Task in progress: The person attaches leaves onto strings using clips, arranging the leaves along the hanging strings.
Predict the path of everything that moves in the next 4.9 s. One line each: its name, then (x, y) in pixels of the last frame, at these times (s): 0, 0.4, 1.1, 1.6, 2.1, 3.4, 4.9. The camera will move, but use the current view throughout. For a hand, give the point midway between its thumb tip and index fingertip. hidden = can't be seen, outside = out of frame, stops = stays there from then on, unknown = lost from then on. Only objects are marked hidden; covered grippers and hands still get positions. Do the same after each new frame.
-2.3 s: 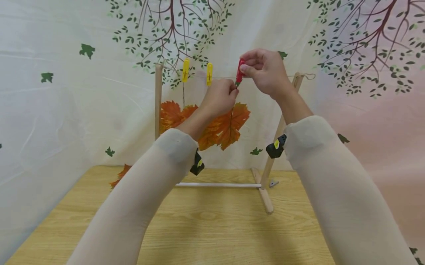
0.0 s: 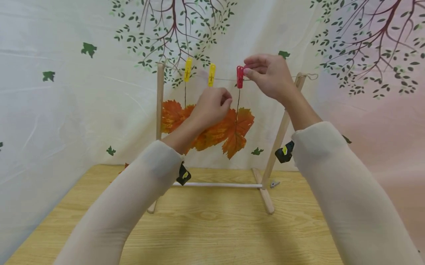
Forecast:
orange autumn leaf: (125, 168) (125, 168) (125, 168) (125, 168) (125, 168) (136, 175) (119, 182)
left hand: (233, 101) (214, 115) (165, 156) (139, 175) (139, 191) (142, 198) (136, 201)
right hand: (245, 68) (257, 73) (293, 106) (304, 136) (290, 159) (272, 181) (278, 182)

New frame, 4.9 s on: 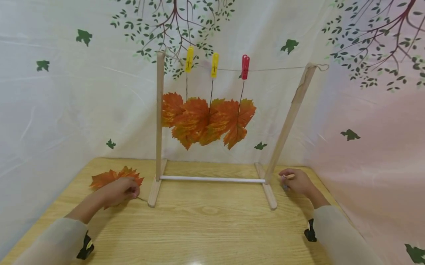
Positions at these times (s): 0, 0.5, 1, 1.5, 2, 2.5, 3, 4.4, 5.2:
orange autumn leaf: (117, 180) (89, 196) (99, 211) (120, 209) (142, 199) (161, 186) (195, 178) (250, 137) (256, 129)
gray clothespin: (284, 182) (289, 181) (291, 176) (296, 167) (305, 149) (324, 118) (327, 82) (286, 59) (276, 65)
left hand: (137, 196) (126, 193) (133, 187) (145, 176) (158, 169) (180, 159) (215, 151) (263, 105) (268, 96)
right hand: (281, 177) (285, 175) (288, 172) (295, 165) (305, 147) (323, 115) (327, 81) (287, 57) (277, 60)

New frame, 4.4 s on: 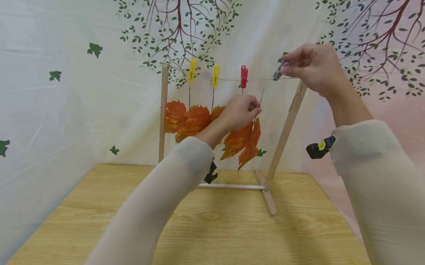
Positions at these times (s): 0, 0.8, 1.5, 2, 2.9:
orange autumn leaf: (249, 142) (254, 135) (253, 131) (259, 135) (256, 133)
gray clothespin: (280, 71) (272, 75) (270, 76) stops
left hand: (261, 112) (265, 104) (265, 101) (268, 101) (256, 104)
right hand: (282, 68) (273, 71) (270, 70) (272, 69) (275, 67)

